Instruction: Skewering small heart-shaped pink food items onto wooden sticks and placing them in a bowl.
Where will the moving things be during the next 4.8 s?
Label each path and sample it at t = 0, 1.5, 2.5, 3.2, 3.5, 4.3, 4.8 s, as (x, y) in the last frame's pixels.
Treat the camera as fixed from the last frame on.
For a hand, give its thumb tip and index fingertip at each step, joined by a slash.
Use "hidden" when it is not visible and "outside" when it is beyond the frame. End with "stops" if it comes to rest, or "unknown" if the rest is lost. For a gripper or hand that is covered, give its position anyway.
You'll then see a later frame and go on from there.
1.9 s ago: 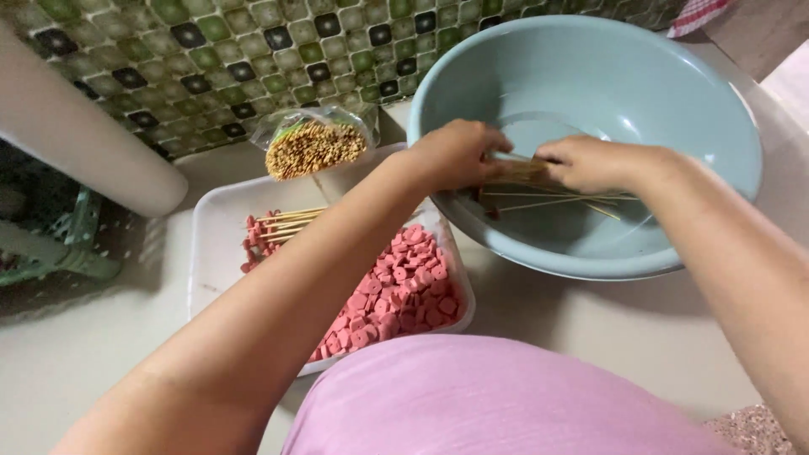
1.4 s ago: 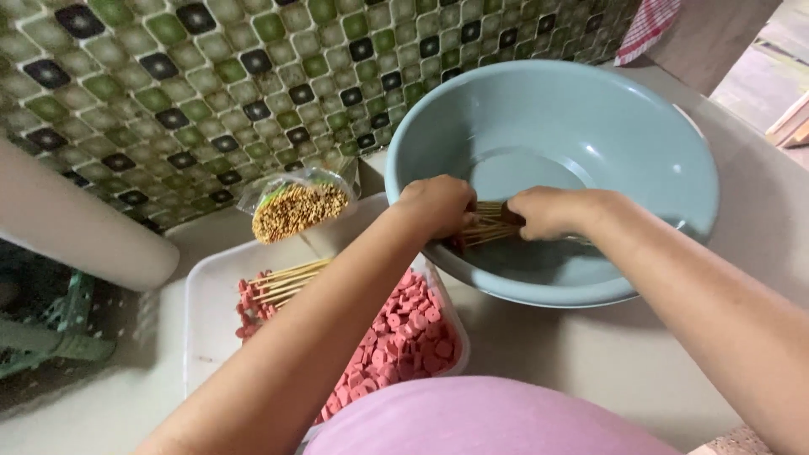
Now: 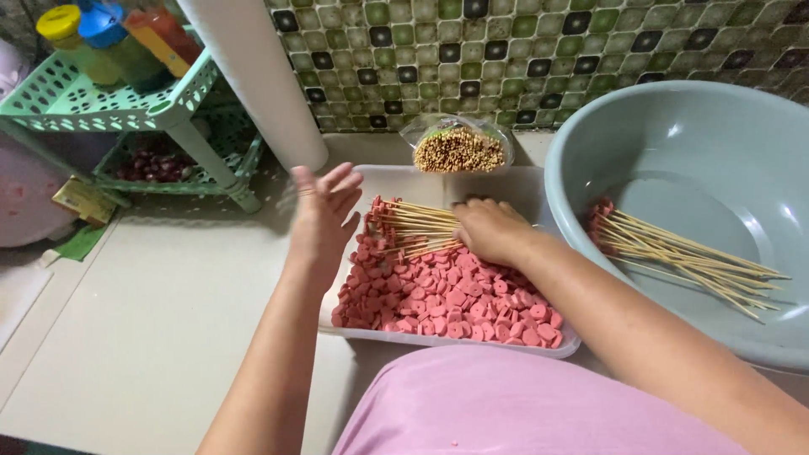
bunch of wooden skewers with pink pieces: (430, 221) (412, 190) (675, 225) (681, 246) hidden hidden hidden
left hand: (290, 166)/(348, 164) (311, 136)/(344, 125) (673, 210)/(672, 201) (591, 210)/(613, 184) (338, 223)/(325, 204) (329, 229)/(325, 242) (331, 228)/(327, 239)
right hand: (457, 235)/(456, 220) (457, 211)/(442, 202) (718, 243)/(704, 245) (690, 232)/(672, 217) (468, 243)/(461, 232) (428, 256)/(434, 243) (437, 230)/(437, 223)

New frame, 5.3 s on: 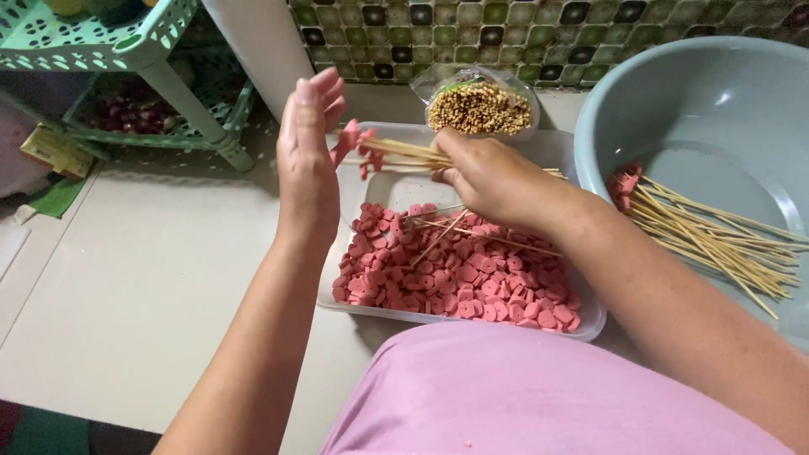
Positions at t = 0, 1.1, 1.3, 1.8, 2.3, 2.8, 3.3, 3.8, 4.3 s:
bunch of wooden skewers with pink pieces: (432, 158) (721, 204) (703, 213) (714, 219) hidden hidden hidden hidden hidden
small bunch of skewers with pink pieces: (461, 230) (461, 230) (461, 230) (461, 230) (466, 208) (468, 207) (463, 187) (449, 189) (512, 217)
left hand: (309, 92)/(340, 73) (704, 198)/(711, 192) (671, 205)/(674, 211) (564, 117)/(597, 93) (322, 171)/(341, 166) (334, 181)/(349, 176) (346, 180)/(351, 171) (343, 131)/(375, 120) (406, 144)/(444, 165)
right hand: (449, 178)/(445, 168) (750, 229)/(713, 222) (726, 249)/(701, 238) (715, 178)/(712, 157) (439, 239)/(441, 194) (445, 223)/(454, 220) (445, 203)/(453, 198) (447, 192)/(435, 197) (448, 210)/(444, 212)

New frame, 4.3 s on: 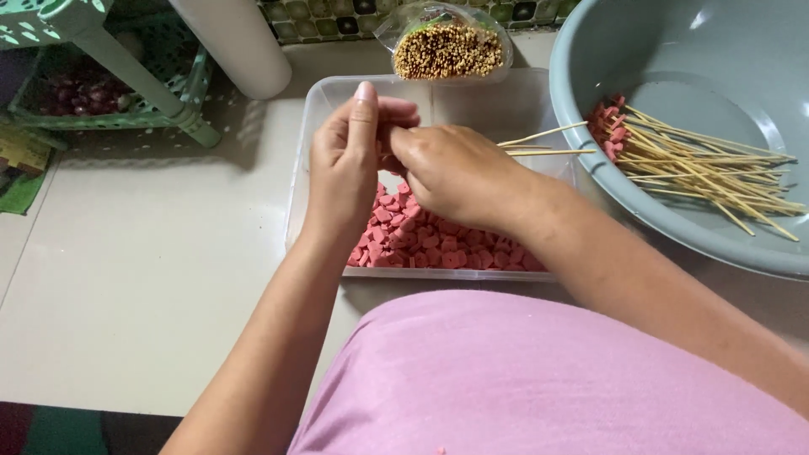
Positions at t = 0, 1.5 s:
small bunch of skewers with pink pieces: (474, 148) (586, 96)
left hand: (363, 90)/(409, 113) (496, 31)/(519, 32)
right hand: (421, 164)/(417, 167) (604, 110)/(581, 105)

